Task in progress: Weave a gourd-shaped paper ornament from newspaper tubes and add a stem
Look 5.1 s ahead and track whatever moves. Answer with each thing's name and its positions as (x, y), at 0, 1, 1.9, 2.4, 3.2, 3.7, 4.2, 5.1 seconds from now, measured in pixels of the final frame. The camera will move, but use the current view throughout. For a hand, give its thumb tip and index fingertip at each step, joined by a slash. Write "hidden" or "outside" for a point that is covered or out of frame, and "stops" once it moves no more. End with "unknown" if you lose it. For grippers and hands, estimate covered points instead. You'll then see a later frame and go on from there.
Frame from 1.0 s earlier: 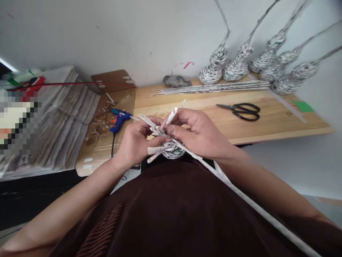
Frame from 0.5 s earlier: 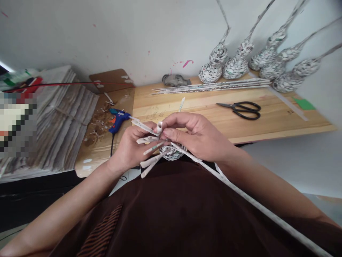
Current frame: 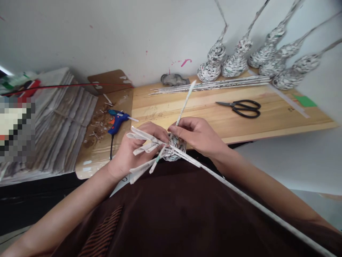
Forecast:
woven newspaper gourd with loose tube ends: (173, 146) (160, 137) (158, 137) (161, 137) (158, 139) (161, 139) (159, 142) (160, 146)
left hand: (165, 145)/(168, 144) (154, 130)/(155, 128) (157, 127)/(158, 124) (158, 127)/(160, 125) (159, 127)/(162, 124) (159, 128)/(162, 124) (159, 134)/(163, 130) (162, 136)/(163, 137)
right hand: (170, 127)/(174, 136) (165, 130)/(163, 126) (159, 131)/(163, 124) (169, 124)/(172, 130) (165, 137)/(164, 132) (167, 132)/(168, 130) (167, 131)/(169, 131) (168, 134)/(168, 134)

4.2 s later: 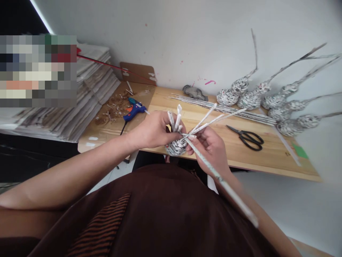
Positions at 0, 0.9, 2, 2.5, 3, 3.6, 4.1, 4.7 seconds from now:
woven newspaper gourd with loose tube ends: (177, 143) (179, 147) (184, 147) (183, 147) (184, 144) (180, 143) (176, 140) (175, 140)
left hand: (179, 136)/(183, 134) (183, 139)/(184, 140) (186, 139)/(186, 130) (186, 139)/(185, 136) (184, 135)/(184, 134) (183, 131)/(185, 131) (184, 131)/(184, 125) (179, 130)/(183, 123)
right hand: (189, 136)/(190, 137) (191, 139)/(191, 139) (193, 134)/(191, 132) (200, 139)/(197, 138) (194, 134)/(196, 138) (190, 141)/(192, 137) (188, 135)/(187, 137) (185, 132)/(185, 134)

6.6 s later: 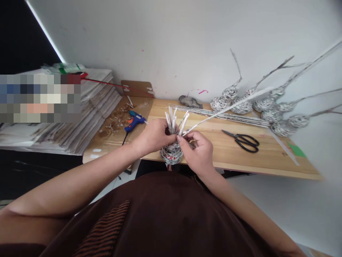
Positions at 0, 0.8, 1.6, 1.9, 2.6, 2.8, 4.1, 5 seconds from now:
left hand: (174, 136)/(177, 133) (180, 137)/(176, 135) (172, 142)/(176, 142) (176, 143)/(171, 139) (173, 139)/(170, 133) (172, 138)/(171, 135) (172, 139)/(168, 137) (178, 141)/(171, 137)
right hand: (179, 138)/(182, 140) (181, 133)/(182, 132) (176, 132)/(177, 133) (176, 135)/(176, 137) (175, 135)/(177, 136) (175, 137)/(174, 136) (173, 134)/(173, 137) (179, 137)/(182, 140)

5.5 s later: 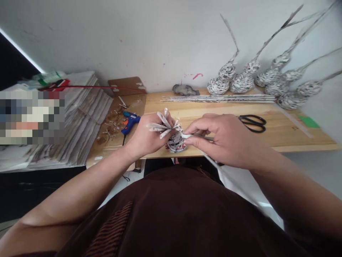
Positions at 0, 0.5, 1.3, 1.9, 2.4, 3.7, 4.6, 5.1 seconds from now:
woven newspaper gourd with loose tube ends: (176, 139) (170, 134) (166, 135) (168, 136) (169, 136) (165, 138) stops
left hand: (176, 129)/(171, 130) (170, 121)/(163, 120) (168, 121)/(164, 120) (170, 131)/(169, 122) (167, 126)/(169, 118) (164, 134)/(165, 132) (168, 122)/(162, 131) unknown
right hand: (187, 140)/(185, 140) (177, 125)/(174, 123) (172, 126)/(169, 125) (172, 125)/(172, 127) (173, 126)/(174, 129) (175, 143)/(166, 138) (161, 144)/(161, 134) (155, 145)/(159, 133)

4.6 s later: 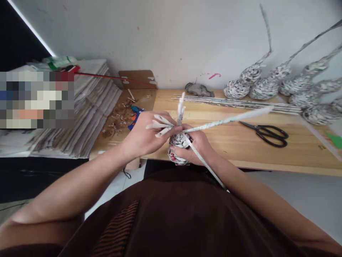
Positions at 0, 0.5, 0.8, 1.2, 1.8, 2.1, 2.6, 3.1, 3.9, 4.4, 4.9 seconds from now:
woven newspaper gourd with loose tube ends: (180, 143) (177, 143) (177, 139) (176, 140) (178, 126) (173, 120) (176, 122) (172, 109) (196, 106) (190, 114) (178, 128)
right hand: (171, 148)/(173, 137) (165, 148)/(169, 135) (168, 142)/(170, 132) (168, 143)/(168, 132) (180, 139)/(187, 127) (180, 137)/(187, 122) (170, 137)/(183, 107) (196, 133)/(196, 136) (187, 122)/(191, 110) (190, 122)/(190, 108) (183, 112)/(186, 117)

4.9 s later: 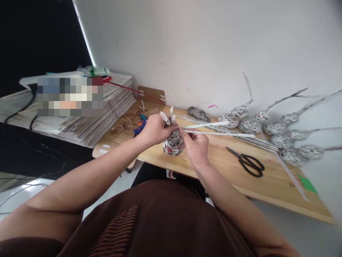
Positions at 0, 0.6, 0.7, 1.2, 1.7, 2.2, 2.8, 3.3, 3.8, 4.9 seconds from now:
woven newspaper gourd with loose tube ends: (174, 139) (171, 131) (172, 129) (177, 121) (178, 119) (180, 113) (185, 116) (181, 125) (174, 140) (170, 139)
left hand: (177, 127)/(176, 127) (171, 124)/(171, 124) (171, 124)/(170, 123) (171, 125)/(168, 125) (171, 128)/(171, 127) (174, 122)/(173, 120) (184, 117)/(185, 116) (180, 121)/(183, 120) (179, 124)/(177, 124) (180, 132)/(179, 131)
right hand: (180, 128)/(181, 133) (175, 127)/(175, 127) (176, 128)/(175, 127) (177, 133)/(172, 129) (177, 132)/(175, 126) (179, 123)/(177, 121) (187, 120)/(186, 120) (183, 121)/(185, 123) (179, 131)/(180, 130) (180, 128)/(180, 131)

